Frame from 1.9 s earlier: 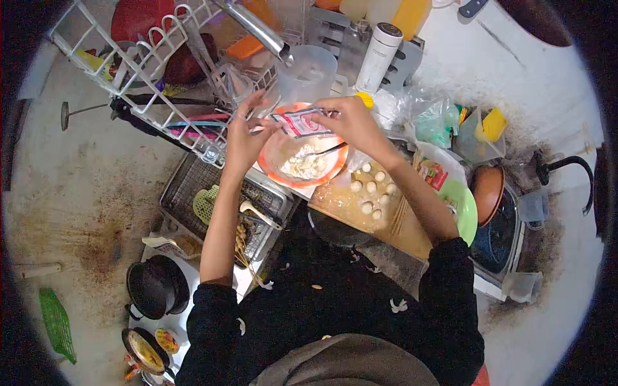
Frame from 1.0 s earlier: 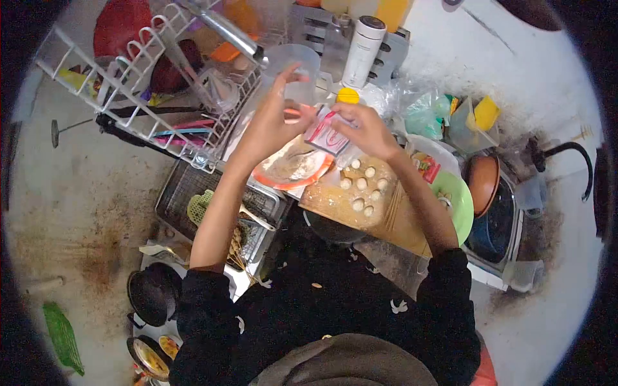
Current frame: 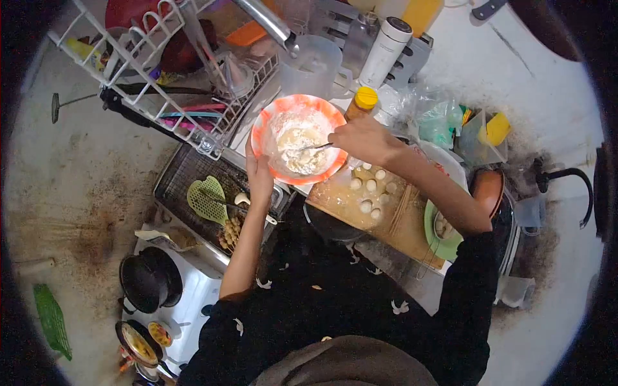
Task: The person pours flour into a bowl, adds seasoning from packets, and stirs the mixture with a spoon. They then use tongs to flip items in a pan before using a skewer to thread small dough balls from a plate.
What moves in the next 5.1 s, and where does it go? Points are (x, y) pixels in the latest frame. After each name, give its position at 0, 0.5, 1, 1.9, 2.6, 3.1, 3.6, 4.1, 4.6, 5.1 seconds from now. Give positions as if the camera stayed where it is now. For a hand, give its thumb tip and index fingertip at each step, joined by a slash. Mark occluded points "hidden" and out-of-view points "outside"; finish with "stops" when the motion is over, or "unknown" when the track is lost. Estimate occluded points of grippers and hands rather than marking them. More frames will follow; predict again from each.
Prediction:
metal spoon: (315, 147) (308, 141) (301, 145) (301, 142) (321, 151) (313, 153) (320, 154) (323, 146) (327, 138) (328, 126)
left hand: (266, 157)/(254, 133) (263, 152)/(255, 132) (263, 157)/(254, 134) (260, 159)/(253, 135) (259, 156)/(252, 131) (257, 143)/(253, 128) (257, 142)/(253, 128) (256, 147)/(252, 128) stops
right hand: (346, 144)/(345, 140) (333, 143)/(332, 141) (321, 145)/(320, 145) (318, 146)/(312, 144) (341, 147)/(340, 146) (332, 152)/(328, 150) (342, 152)/(331, 149) (340, 145)/(337, 143) (343, 132)/(344, 130) (343, 126)/(342, 125)

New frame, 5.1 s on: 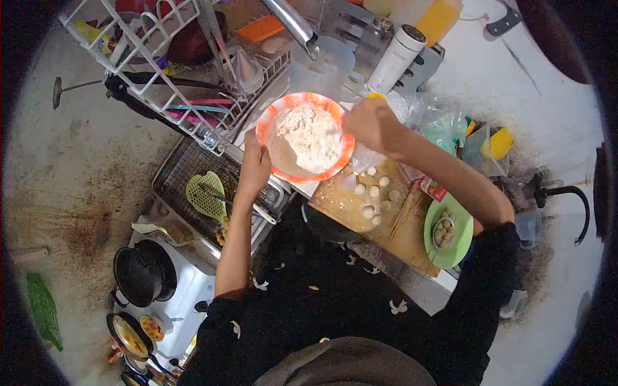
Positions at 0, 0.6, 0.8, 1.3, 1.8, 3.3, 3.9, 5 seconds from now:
orange-rimmed mixing bowl: (305, 137) (299, 135) (297, 135) (298, 136) (298, 137) (291, 133) (290, 131) (294, 136)
metal spoon: (337, 130) (319, 115) (294, 147) (302, 152) (301, 153) (292, 135) (293, 146) (314, 129)
left hand: (263, 147)/(263, 123) (259, 152)/(259, 127) (259, 147)/(259, 123) (259, 146)/(256, 123) (256, 145)/(258, 124) (253, 139)/(253, 116) (250, 144)/(249, 118) (250, 138)/(248, 120)
right hand: (352, 131)/(351, 130) (336, 122)/(336, 122) (315, 149)/(311, 147) (327, 153)/(321, 152) (321, 159)/(321, 154) (314, 142)/(305, 136) (313, 147)/(311, 145) (337, 139)/(336, 135)

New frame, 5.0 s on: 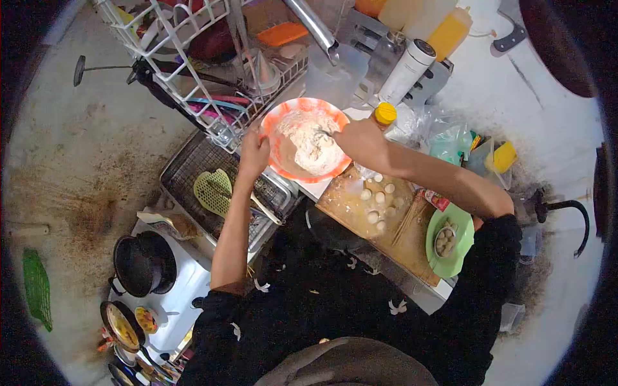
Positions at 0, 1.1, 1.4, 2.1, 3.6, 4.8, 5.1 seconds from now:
metal spoon: (326, 133) (352, 149) (335, 136) (335, 165) (356, 144) (330, 122) (305, 150)
left hand: (264, 138)/(263, 120) (276, 121)/(277, 108) (274, 121)/(276, 113) (278, 116)/(281, 108) (278, 109)/(280, 105) (277, 109)/(279, 106) (282, 114)/(284, 106)
right hand: (348, 144)/(346, 140) (376, 168)/(360, 147) (367, 146)/(353, 134) (357, 158)/(353, 154) (384, 151)/(381, 144) (346, 132)/(342, 128) (326, 157)/(315, 146)

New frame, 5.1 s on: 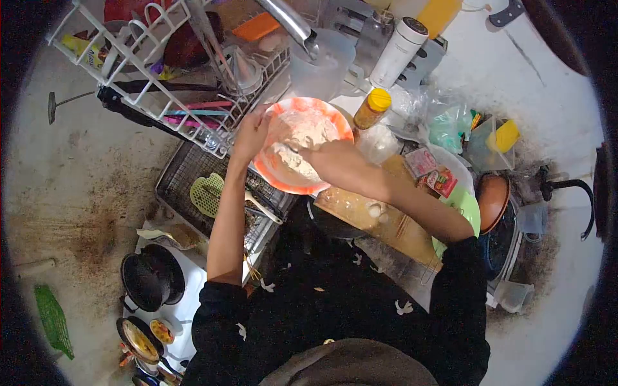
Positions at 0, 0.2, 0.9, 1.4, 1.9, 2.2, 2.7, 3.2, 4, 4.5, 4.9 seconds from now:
metal spoon: (295, 150) (300, 127) (312, 173) (323, 160) (326, 159) (321, 120) (313, 128) (328, 163) (305, 136) (303, 160) (315, 133)
left hand: (268, 113)/(269, 104) (272, 115)/(275, 105) (277, 115)/(277, 105) (278, 117)/(280, 106) (275, 117)/(275, 105) (276, 118)/(278, 105) (279, 124)/(278, 108) (276, 125)/(274, 109) (272, 132)/(274, 111) stops
right hand: (319, 155)/(306, 144) (325, 137)/(314, 132) (337, 169)/(323, 166) (346, 156)/(334, 158) (352, 155)/(330, 152) (347, 128)/(341, 123) (337, 129)/(333, 128) (344, 166)/(339, 161) (323, 143)/(323, 139) (322, 165)/(310, 159) (337, 140)/(335, 134)

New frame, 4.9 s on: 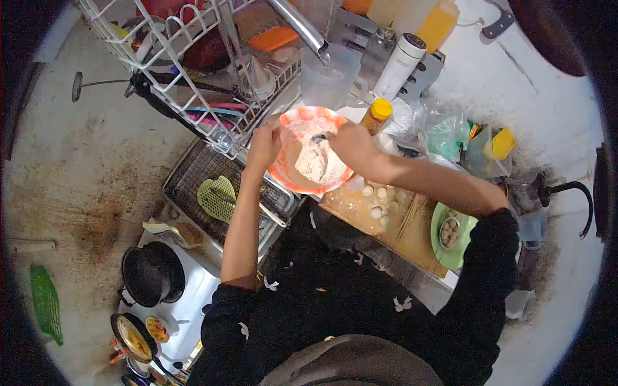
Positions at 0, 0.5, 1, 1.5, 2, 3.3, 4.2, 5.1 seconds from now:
metal spoon: (322, 137) (310, 139) (322, 136) (336, 139) (339, 170) (373, 162) (381, 155) (366, 146)
right hand: (341, 144)/(340, 139) (330, 147)/(331, 146) (343, 147)/(341, 143) (353, 139)/(352, 141) (362, 170)/(354, 167) (405, 189)/(392, 170) (401, 164)/(395, 159) (395, 164)/(383, 148)

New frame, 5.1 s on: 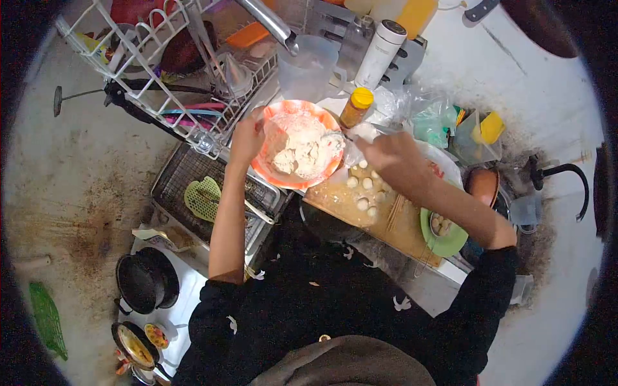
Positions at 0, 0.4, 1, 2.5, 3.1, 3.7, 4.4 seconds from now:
metal spoon: (346, 137) (320, 123) (299, 150) (299, 143) (328, 122) (307, 136) (308, 149)
right hand: (377, 153)/(363, 138) (349, 132)/(343, 128) (327, 156)/(317, 152) (323, 144)/(317, 144) (356, 128)/(350, 120) (326, 134)/(330, 137) (336, 155)/(330, 156)

